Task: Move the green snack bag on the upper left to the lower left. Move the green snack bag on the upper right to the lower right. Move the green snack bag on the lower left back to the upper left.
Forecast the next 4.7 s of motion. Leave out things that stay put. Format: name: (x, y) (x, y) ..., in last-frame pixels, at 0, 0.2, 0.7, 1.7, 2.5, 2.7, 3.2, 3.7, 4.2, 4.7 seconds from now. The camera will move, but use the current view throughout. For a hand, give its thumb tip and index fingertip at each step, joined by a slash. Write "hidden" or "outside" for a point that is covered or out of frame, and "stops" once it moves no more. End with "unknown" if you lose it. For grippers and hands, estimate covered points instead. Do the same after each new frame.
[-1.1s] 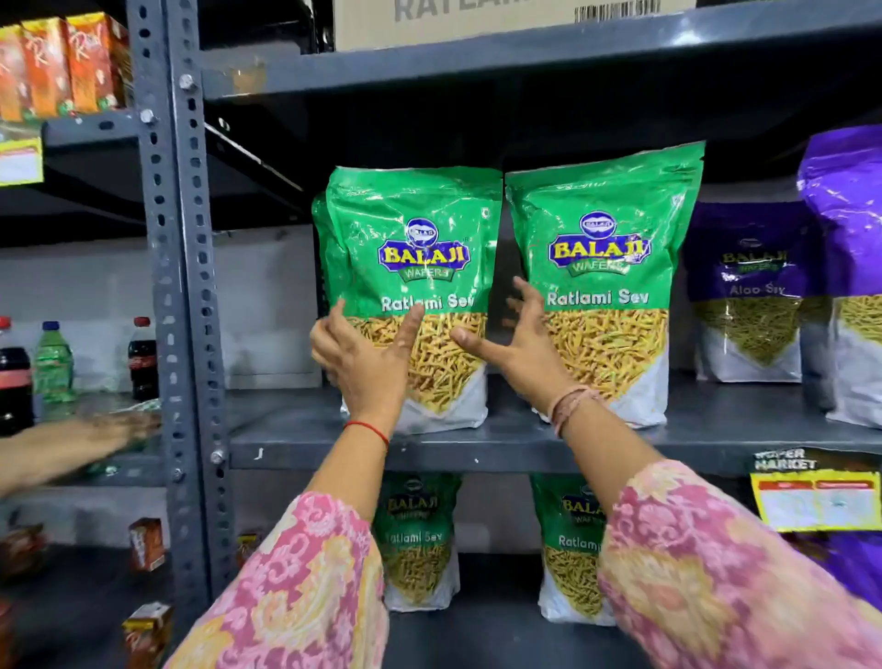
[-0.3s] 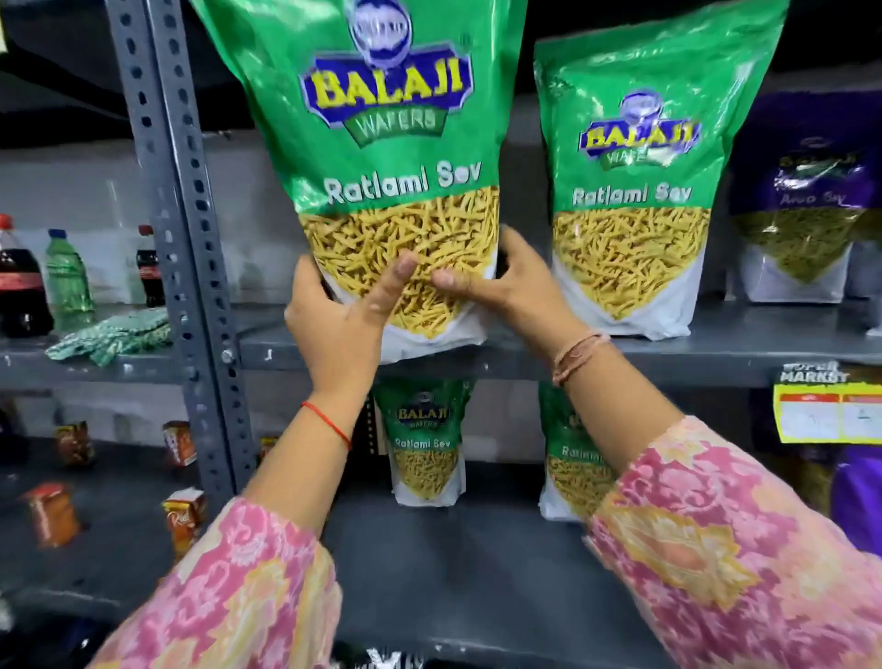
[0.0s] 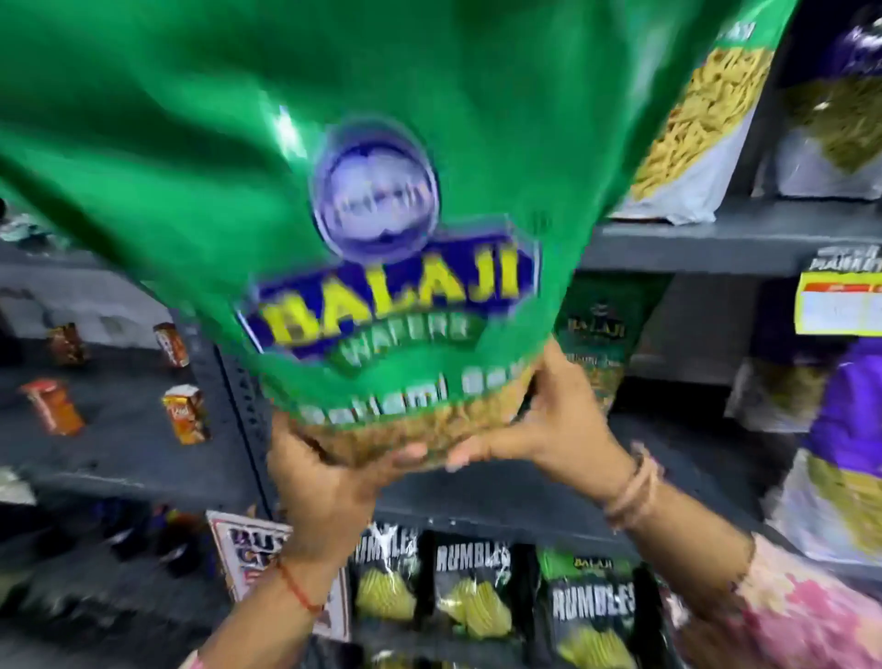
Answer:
green Balaji Ratlami Sev bag: (386, 262) (431, 402) (426, 374) stops
green Balaji Ratlami Sev bag: (696, 124) (696, 124) (696, 124) (696, 124) outside (777, 35) (626, 373) (579, 380) (563, 391) (563, 391)
green Balaji Ratlami Sev bag: hidden (397, 138) (397, 138) (397, 138) (397, 138) (397, 138) (397, 138) (397, 138) (397, 138) (386, 56)
left hand: (416, 441)/(338, 375) (445, 521)/(398, 465) (415, 453)/(399, 421) (485, 332)/(472, 319) (640, 164)/(605, 139) (700, 172)/(641, 108) (596, 490)/(560, 434) (557, 464)/(529, 431) (533, 332)/(522, 330) (395, 152)/(331, 132)
right hand: (442, 462)/(462, 326) (456, 533)/(475, 432) (429, 471)/(465, 428) (557, 307)/(624, 273) (664, 146)/(688, 157) (721, 162)/(773, 116) (613, 493)/(655, 448) (571, 469)/(608, 449) (566, 346)/(616, 305) (426, 132)/(474, 115)

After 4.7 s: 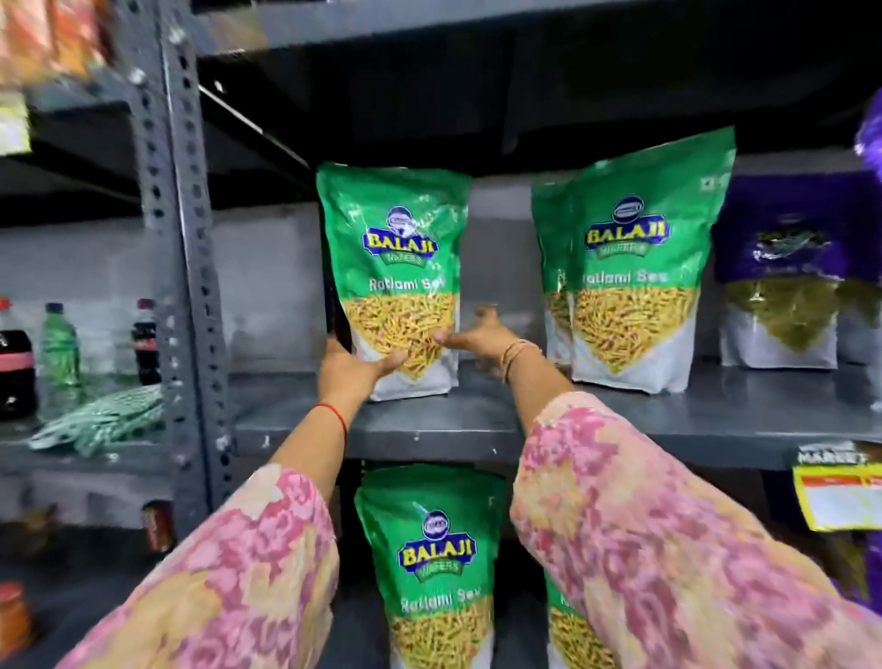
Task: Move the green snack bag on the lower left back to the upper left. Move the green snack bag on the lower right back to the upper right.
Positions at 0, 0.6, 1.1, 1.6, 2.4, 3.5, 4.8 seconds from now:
green Balaji Ratlami Sev bag: (434, 572) (434, 572) (434, 572) (434, 572) (434, 572) (436, 555) (376, 585)
green Balaji Ratlami Sev bag: (397, 280) (366, 259) (367, 276) (362, 276) (362, 276) (362, 276) hidden
left hand: (404, 353)/(349, 335) (344, 354)/(344, 339) (337, 357)/(318, 333) (585, 355)/(577, 348) (640, 374)/(581, 326) outside/(378, 621) outside
right hand: (431, 335)/(470, 315) (375, 350)/(409, 307) (388, 372)/(442, 309) (616, 347)/(679, 317) (683, 364)/(687, 343) outside/(501, 602) outside

